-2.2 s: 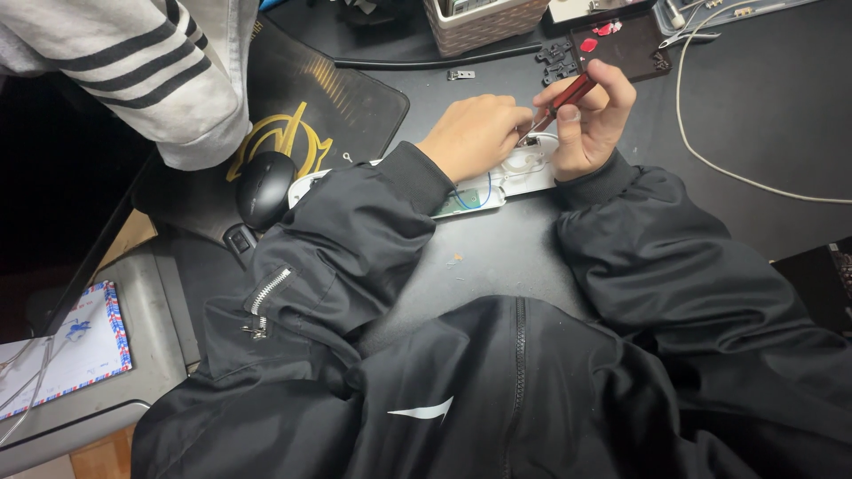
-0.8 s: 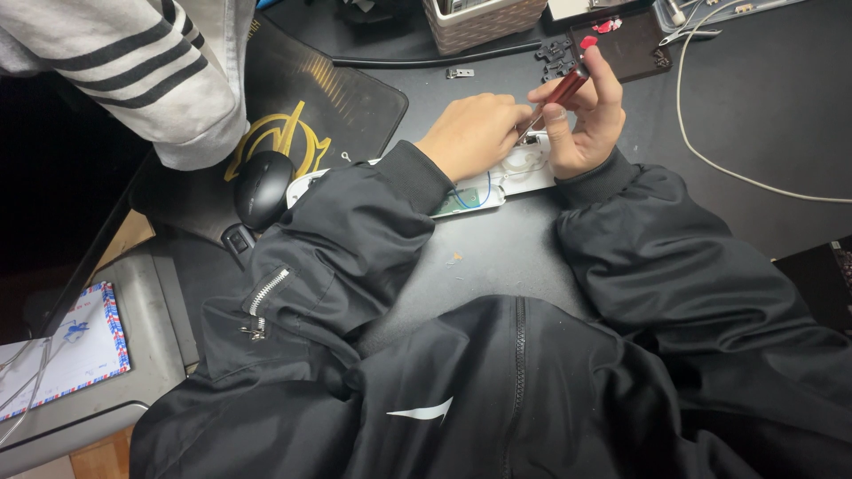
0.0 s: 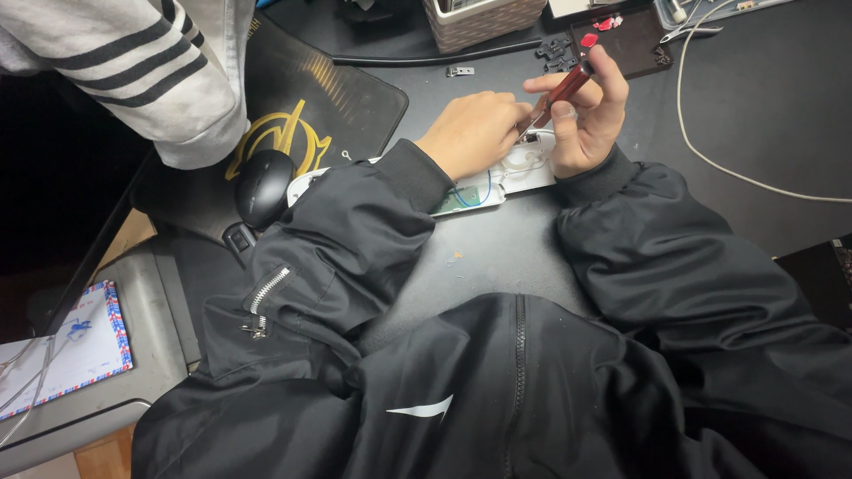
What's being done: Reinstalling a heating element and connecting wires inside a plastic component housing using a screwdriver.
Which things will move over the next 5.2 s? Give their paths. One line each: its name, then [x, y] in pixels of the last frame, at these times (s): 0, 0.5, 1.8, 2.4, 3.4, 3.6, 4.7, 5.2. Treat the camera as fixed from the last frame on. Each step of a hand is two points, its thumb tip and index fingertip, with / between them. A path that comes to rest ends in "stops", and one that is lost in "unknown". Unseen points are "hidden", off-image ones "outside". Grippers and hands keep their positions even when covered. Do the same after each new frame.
right hand: [561, 101]/[595, 53] [556, 102]/[589, 56] [541, 103]/[593, 48] [558, 101]/[589, 54] [568, 105]/[591, 61] [569, 104]/[596, 60] [538, 104]/[595, 49] [561, 100]/[596, 53]

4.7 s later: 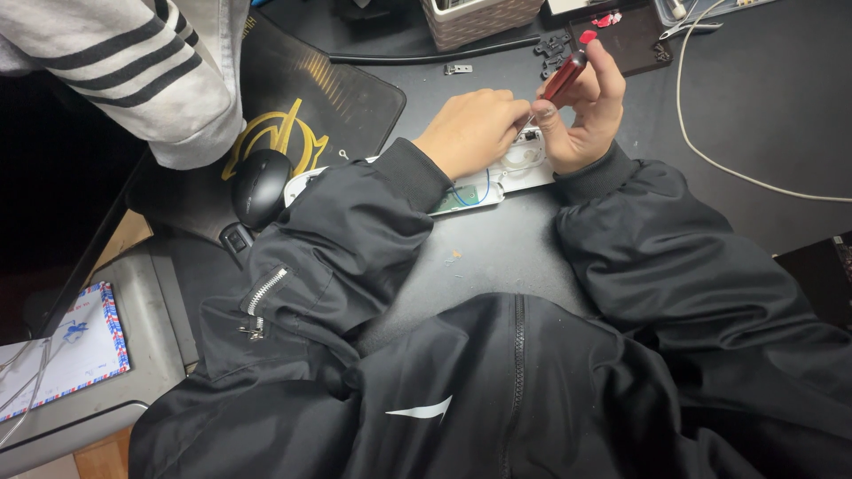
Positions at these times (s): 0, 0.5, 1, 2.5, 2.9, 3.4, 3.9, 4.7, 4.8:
red-handled screwdriver: [555, 87] [564, 87] [564, 91] [601, 74] [599, 91] [560, 94] [558, 92] [580, 91] [580, 91]
left hand: [512, 124]/[510, 129] [515, 123]/[514, 131] [513, 124]/[516, 129] [508, 121]/[510, 132] [517, 98]/[537, 67] [524, 90]/[534, 57] [517, 89]/[521, 81] [510, 138]/[512, 133] [508, 140]/[512, 137]
right hand: [537, 101]/[594, 45] [560, 97]/[595, 49] [548, 105]/[594, 57] [600, 81]/[640, 33] [600, 78]/[608, 58] [533, 84]/[538, 88] [535, 83]/[534, 90] [562, 75]/[554, 81] [562, 76]/[555, 81]

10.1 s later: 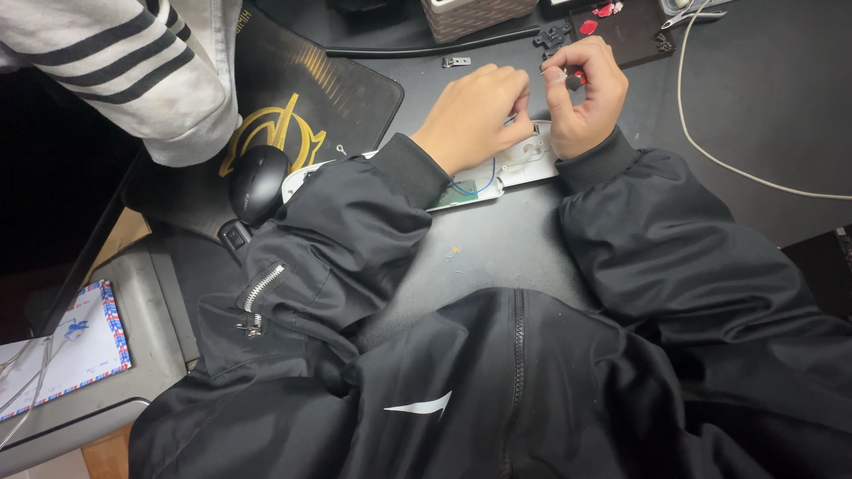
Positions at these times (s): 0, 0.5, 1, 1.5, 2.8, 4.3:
left hand: [519, 114]/[512, 114] [518, 105]/[516, 101] [525, 90]/[530, 85] [526, 77]/[527, 80] [532, 84]/[516, 90] [524, 85]/[524, 90]
right hand: [554, 66]/[550, 73] [552, 67]/[547, 72] [543, 72]/[542, 77] [541, 71]/[542, 78] [542, 75]/[539, 92] [548, 72]/[544, 89]

